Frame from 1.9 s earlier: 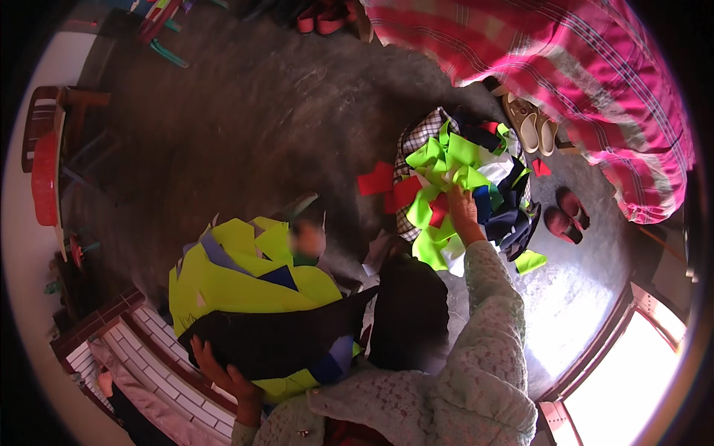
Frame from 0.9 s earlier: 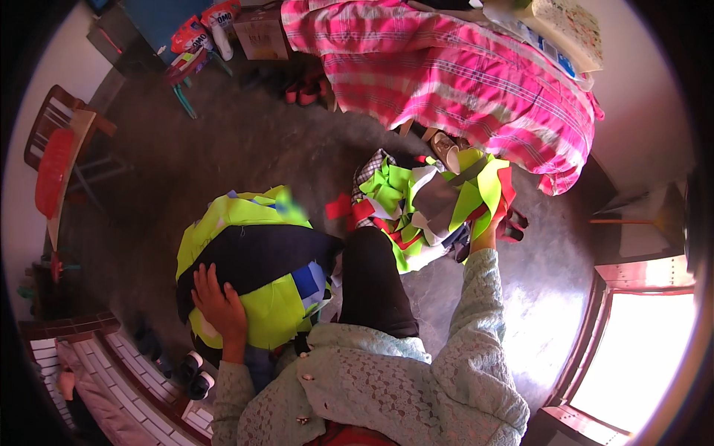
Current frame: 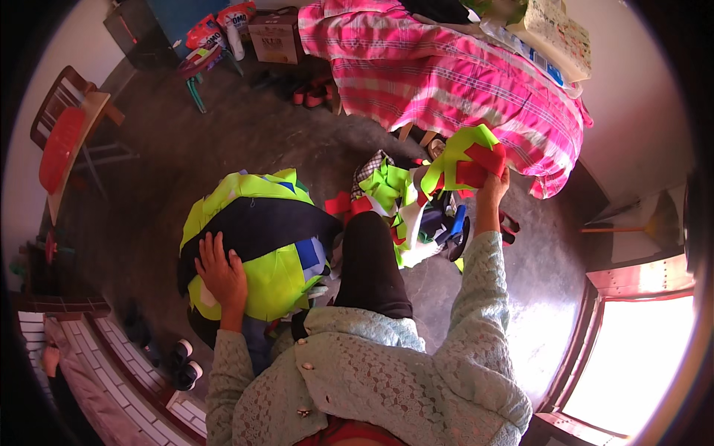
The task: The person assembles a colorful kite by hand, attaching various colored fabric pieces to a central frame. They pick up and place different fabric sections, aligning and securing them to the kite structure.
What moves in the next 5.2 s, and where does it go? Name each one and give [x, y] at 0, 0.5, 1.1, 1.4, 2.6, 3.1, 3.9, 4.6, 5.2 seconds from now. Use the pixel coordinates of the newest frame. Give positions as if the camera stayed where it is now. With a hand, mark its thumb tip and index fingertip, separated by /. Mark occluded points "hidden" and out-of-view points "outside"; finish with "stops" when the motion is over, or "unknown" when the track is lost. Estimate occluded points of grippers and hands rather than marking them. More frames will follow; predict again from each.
bunch of colorful fabric scraps: [464, 165] [493, 135] [383, 244] [368, 256] [372, 267] [359, 265] [358, 259] [358, 264] [365, 264]
long red fabric strip: [482, 164] [516, 144] [413, 224] [386, 240] [383, 248] [343, 220] [313, 205] [299, 221] [361, 240]
neon green fabric piece: hidden [484, 130] [374, 241] [354, 254] [365, 279] [353, 272] [353, 266] [354, 271] [361, 281]
right hand: [491, 159]/[496, 155] [532, 139]/[524, 127] [416, 214]/[398, 203] [394, 238]/[388, 228] [372, 247]/[377, 230] [366, 253]/[369, 233] [382, 233]/[371, 228] [380, 238]/[373, 240] [380, 257]/[375, 224]

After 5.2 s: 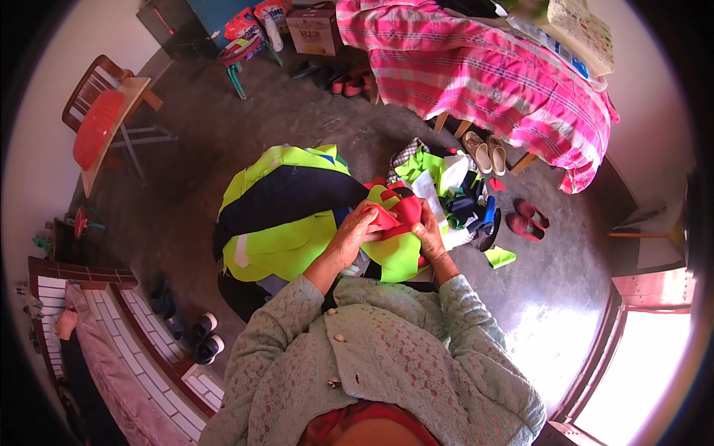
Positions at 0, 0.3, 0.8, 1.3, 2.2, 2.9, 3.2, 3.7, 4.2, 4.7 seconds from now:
long red fabric strip: [395, 217] [378, 208] [358, 132] [299, 150] [267, 166] [281, 166] stops
neon green fabric piece: [393, 252] [390, 254] [392, 236] [392, 230] [395, 229] [388, 232] [396, 231] [397, 228] [397, 222] [389, 215]
left hand: [375, 208]/[380, 211] [332, 177]/[343, 176] [261, 78]/[284, 71] [209, 129]/[222, 129] [179, 189]/[183, 187] [281, 206]/[278, 198] [369, 257]/[379, 237] [370, 251]/[374, 242] [377, 248]/[380, 242] [365, 225]/[370, 219]
right hand: [413, 228]/[409, 199] [391, 240]/[404, 195] [395, 234]/[401, 196] [396, 234]/[399, 201] [398, 231]/[401, 203] [398, 229]/[398, 209] [402, 227]/[403, 209] [402, 224]/[404, 210] stops

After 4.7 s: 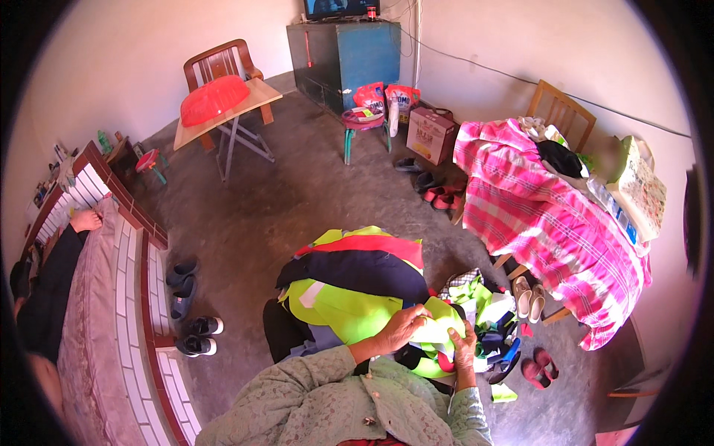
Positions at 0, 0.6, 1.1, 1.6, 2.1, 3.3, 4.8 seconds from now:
neon green fabric piece: [436, 322] [404, 331] [342, 310] [352, 309] [330, 303] [305, 289] [305, 289]
neon green fabric piece: hidden [443, 318] [439, 319] [441, 319] [440, 318] [444, 317] [375, 305]
left hand: [424, 321]/[428, 318] [392, 308]/[397, 312] [309, 301]/[308, 295] [317, 291]/[315, 276] [315, 270]/[310, 256] [443, 330]/[444, 326] [357, 288]/[353, 281]

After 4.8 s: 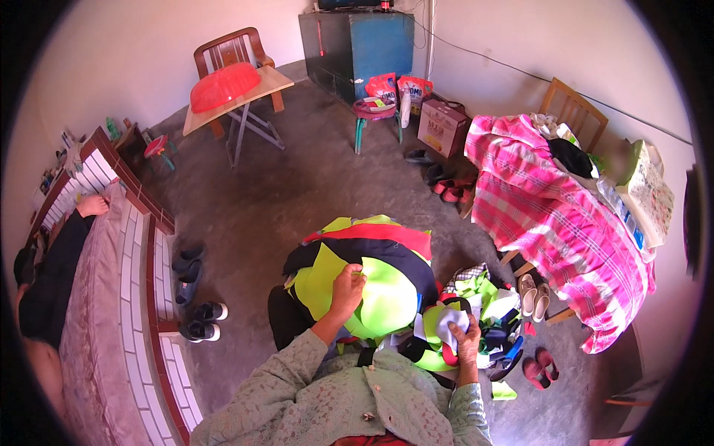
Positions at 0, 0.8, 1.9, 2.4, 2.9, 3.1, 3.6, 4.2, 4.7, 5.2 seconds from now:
neon green fabric piece: [382, 294] [373, 291] [415, 296] stops
pale lavender fabric piece: [452, 326] [452, 325] [450, 326] [457, 327] [458, 326] [459, 326] [460, 319] [460, 310] [446, 224] [408, 256]
left hand: [365, 277]/[361, 270] [353, 276]/[347, 258] [420, 317]/[426, 302] [438, 334]/[451, 329] [449, 328]/[454, 323] [446, 329]/[449, 324] [455, 311]/[457, 307] [462, 290]/[460, 289] [429, 209]/[427, 213] [390, 265]/[388, 264]
right hand: [450, 326]/[458, 317] [451, 326]/[458, 317] [465, 319]/[455, 321] [468, 318]/[456, 322] [466, 323]/[458, 316] [467, 324]/[456, 315] [450, 337]/[455, 315] stops

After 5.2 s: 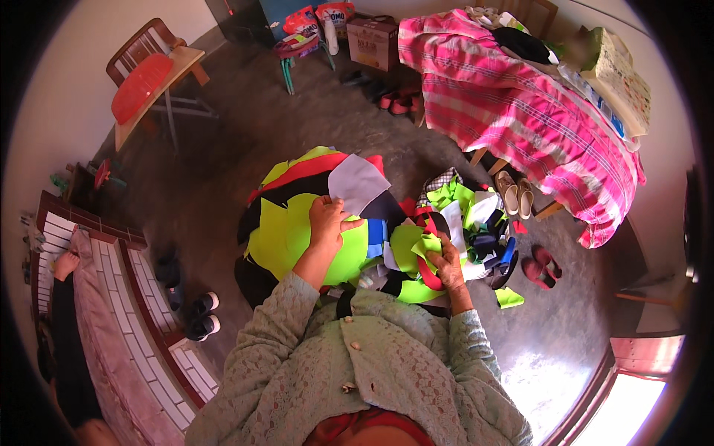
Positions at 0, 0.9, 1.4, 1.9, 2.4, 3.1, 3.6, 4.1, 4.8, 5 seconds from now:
bunch of colorful fabric scraps: [417, 248] [423, 251] [424, 255] [426, 252] [427, 255] [425, 246] [430, 246] [437, 240] [433, 253] [433, 253]
neon green fabric piece: [422, 244] [425, 249] [425, 253] [424, 247] [429, 262] [435, 275] [431, 272] [422, 265] [316, 168] [299, 179]
neon green fabric piece: hidden hidden hidden hidden hidden [419, 231] [418, 233] [427, 231] [424, 255] [424, 254]
left hand: [341, 198]/[340, 197] [416, 253]/[408, 252] [416, 259]/[414, 256] [415, 254]/[413, 254] [415, 270]/[409, 268] [424, 290]/[427, 284] [419, 281]/[417, 278] [390, 255]/[403, 255] [272, 168]/[284, 161] [269, 182]/[273, 181]
right hand: [428, 254]/[428, 234] [426, 249]/[429, 233] [427, 251]/[427, 235] [425, 254]/[426, 238] [442, 246]/[436, 241] [419, 250]/[421, 227] [431, 239]/[432, 236] [438, 237]/[439, 231] stops

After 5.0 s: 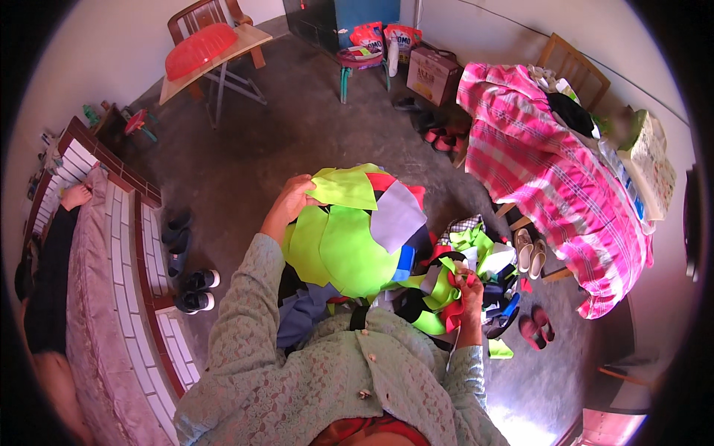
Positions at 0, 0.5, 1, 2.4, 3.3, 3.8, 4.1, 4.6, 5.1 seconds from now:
bunch of colorful fabric scraps: [448, 290] [448, 288] [446, 291] [446, 300] [449, 304] [446, 300] stops
neon green fabric piece: [440, 289] [440, 287] [442, 286] [439, 279] [431, 278] [431, 234] [385, 193] [374, 196] [378, 197]
left hand: [315, 183]/[318, 182] [309, 195]/[305, 190] [330, 207]/[326, 198] [441, 253]/[439, 254] [438, 272]/[438, 265] [432, 235]/[430, 218] [379, 186]/[374, 175] [359, 185]/[349, 167] [422, 252]/[421, 238]
right hand: [457, 275]/[458, 271] [457, 274]/[458, 270] [457, 274]/[456, 267] [450, 286]/[452, 278] [461, 280]/[457, 286] stops

